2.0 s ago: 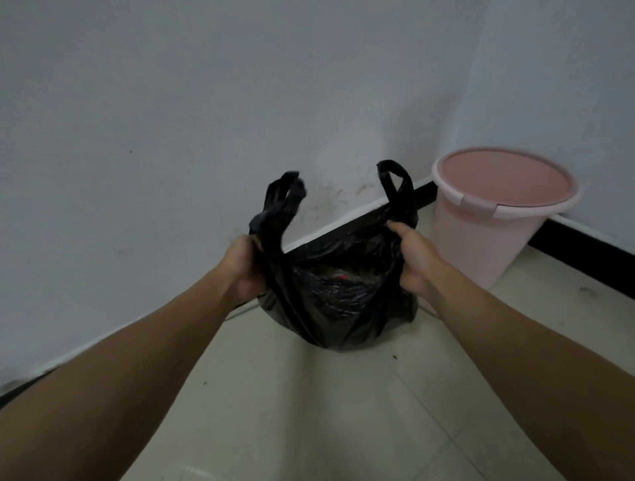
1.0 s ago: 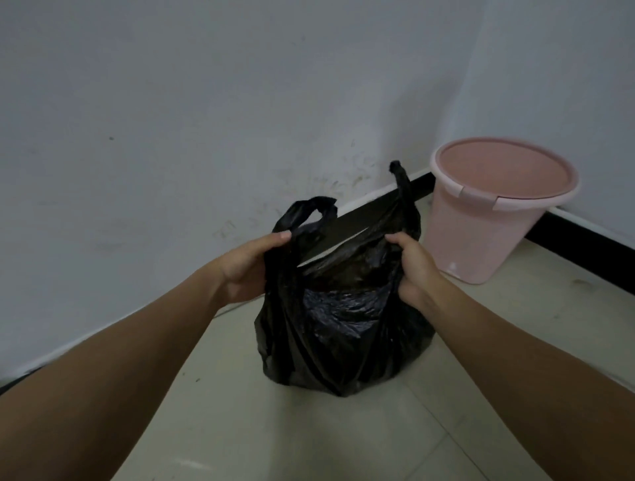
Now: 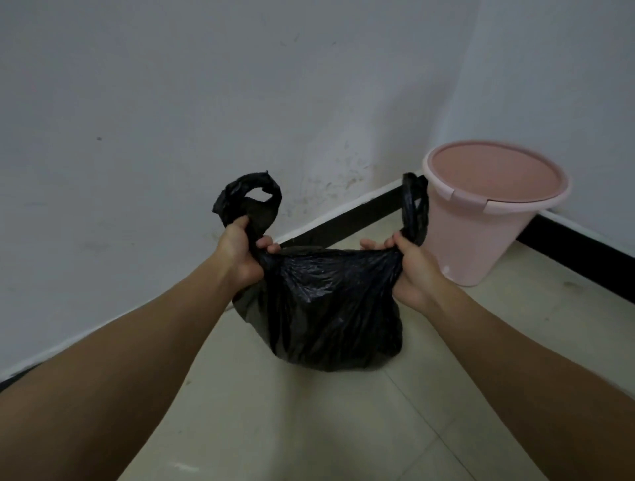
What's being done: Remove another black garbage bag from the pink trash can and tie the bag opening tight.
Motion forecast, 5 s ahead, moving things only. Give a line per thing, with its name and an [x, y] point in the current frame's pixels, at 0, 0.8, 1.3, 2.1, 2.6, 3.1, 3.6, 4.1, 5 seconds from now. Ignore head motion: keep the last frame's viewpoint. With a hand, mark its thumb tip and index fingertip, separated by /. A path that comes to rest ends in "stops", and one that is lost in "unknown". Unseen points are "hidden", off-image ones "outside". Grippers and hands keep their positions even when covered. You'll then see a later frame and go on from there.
black garbage bag: [327, 309] [346, 355] [349, 354] [345, 340] [338, 346] [340, 348] [339, 336] [335, 315] [338, 296]
left hand: [255, 218]/[261, 226] [332, 276]/[327, 286] [324, 299]/[318, 290] [316, 249]/[317, 264] [326, 288]/[320, 298] [311, 309]/[306, 307] [293, 250]/[296, 251] [255, 280]/[251, 286] [293, 283]/[282, 304]
right hand: [392, 233]/[389, 248] [350, 280]/[348, 280] [339, 258]/[343, 257] [336, 262]/[334, 272] [348, 245]/[344, 257] [331, 261]/[328, 278] [344, 256]/[336, 263] [426, 278]/[416, 277] [384, 234]/[373, 243]

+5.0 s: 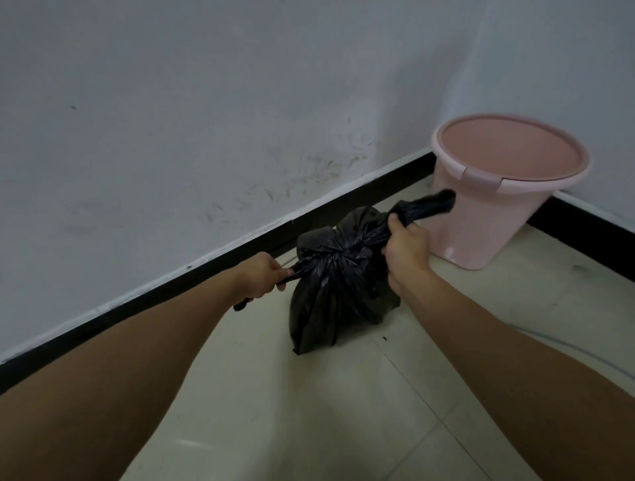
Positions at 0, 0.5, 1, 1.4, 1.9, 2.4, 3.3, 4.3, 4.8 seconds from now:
black garbage bag: [340, 281] [337, 317] [335, 349] [328, 358] [331, 344] [309, 361] [301, 356] [309, 362] [308, 358]
left hand: [292, 268]/[281, 290] [280, 260]/[281, 271] [308, 216]/[324, 216] [303, 267]/[310, 263] [266, 243]/[271, 245] [313, 274]/[321, 276] [303, 307]/[316, 301] [309, 314]/[312, 311] [332, 299]/[339, 289]
right hand: [390, 215]/[378, 225] [352, 255]/[354, 266] [319, 280]/[347, 295] [321, 288]/[336, 296] [348, 271]/[346, 282] [344, 259]/[328, 265] [320, 276]/[316, 279] [337, 282]/[343, 277] [359, 274]/[356, 281]

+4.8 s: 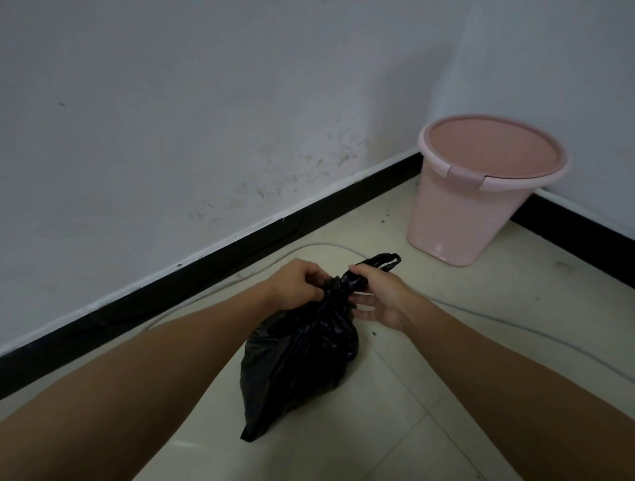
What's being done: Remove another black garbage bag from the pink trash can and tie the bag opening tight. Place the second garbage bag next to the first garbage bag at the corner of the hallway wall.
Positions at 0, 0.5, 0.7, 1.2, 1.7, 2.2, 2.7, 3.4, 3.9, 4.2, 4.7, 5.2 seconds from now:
black garbage bag: [298, 352] [295, 353] [299, 347] [304, 325] [304, 319] [245, 235] hidden hidden hidden hidden hidden hidden
left hand: [321, 294]/[329, 284] [312, 290]/[312, 293] [316, 293]/[311, 294] [301, 276]/[288, 279] [268, 274]/[265, 271] [92, 343]/[103, 343] unknown
right hand: [348, 270]/[345, 277] [350, 273]/[347, 279] [350, 268]/[348, 272] [368, 255]/[362, 259] [345, 244]/[345, 250] [259, 213]/[272, 232] unknown

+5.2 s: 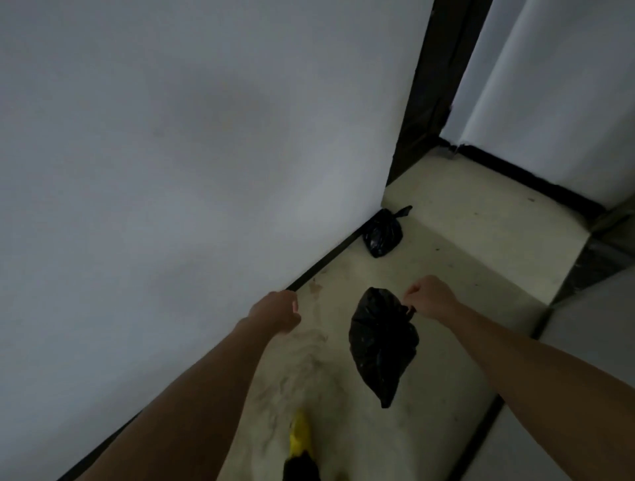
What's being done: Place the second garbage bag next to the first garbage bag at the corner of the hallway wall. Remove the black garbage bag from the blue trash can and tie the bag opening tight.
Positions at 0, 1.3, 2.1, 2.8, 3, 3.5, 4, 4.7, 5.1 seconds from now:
black garbage bag: [383, 342] [354, 236] [318, 258] hidden hidden hidden hidden hidden hidden
left hand: [297, 314]/[296, 314] [329, 248]/[326, 247] [174, 387]/[166, 388] unknown
right hand: [408, 304]/[412, 308] [364, 233]/[363, 230] [207, 308]/[199, 313] outside unknown

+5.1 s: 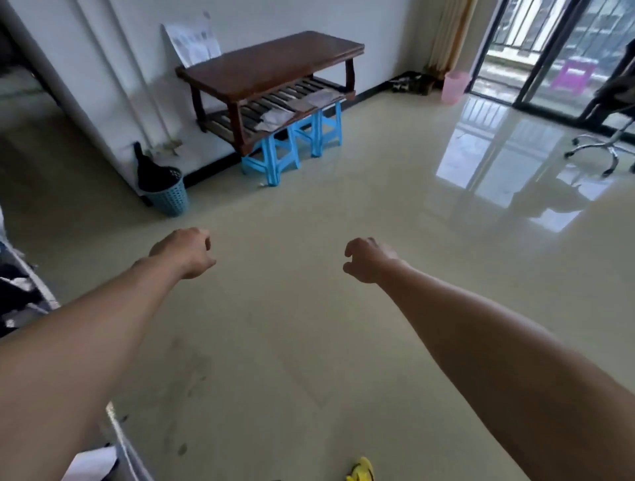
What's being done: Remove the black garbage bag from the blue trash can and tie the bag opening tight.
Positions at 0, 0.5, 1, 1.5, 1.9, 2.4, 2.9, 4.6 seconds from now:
black garbage bag: [156, 176] [156, 176] [156, 176] [156, 176] [156, 176] [156, 176] [158, 188] [174, 178]
left hand: [214, 258]/[207, 251] [183, 163]/[181, 161] [160, 112]/[160, 109] [139, 117]/[137, 118] [125, 133]/[123, 135] [139, 170]/[137, 172] [146, 183]/[147, 184] [168, 203]/[169, 203]
right hand: [349, 267]/[350, 262] [278, 158]/[277, 157] [229, 101]/[227, 101] [181, 101]/[179, 103] [164, 120]/[165, 122] [163, 159]/[165, 161] [153, 172]/[154, 173] [203, 155]/[202, 160]

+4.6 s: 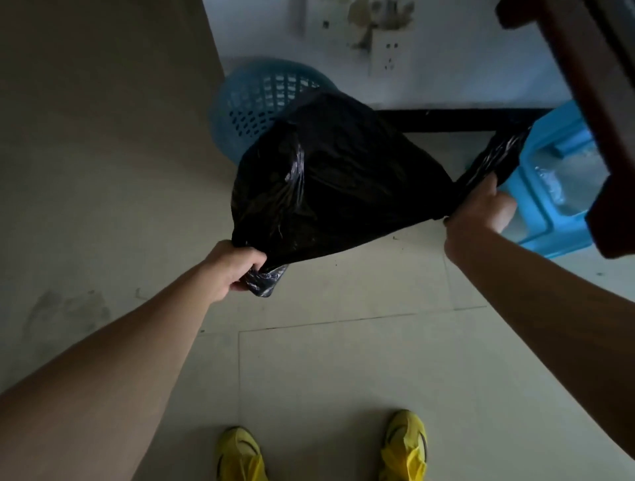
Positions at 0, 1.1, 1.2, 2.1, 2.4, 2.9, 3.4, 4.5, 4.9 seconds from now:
black garbage bag: [327, 183] [328, 284] [326, 280] [315, 286] [319, 300] [319, 300] [312, 303] [310, 296] [314, 287]
left hand: [256, 269]/[261, 259] [311, 243]/[315, 234] [314, 246]/[305, 232] [298, 219]/[308, 223] [330, 238]/[334, 245] [321, 238]/[315, 244] [311, 258]/[315, 256] [291, 225]/[297, 224] [236, 243]/[239, 244]
right hand: [491, 174]/[472, 196] [353, 221]/[366, 206] [351, 214]/[356, 210] [357, 220]/[356, 231] [355, 244]/[354, 249] [322, 236]/[317, 237] [333, 226]/[336, 240] [347, 220]/[332, 229] [398, 232]/[396, 236]

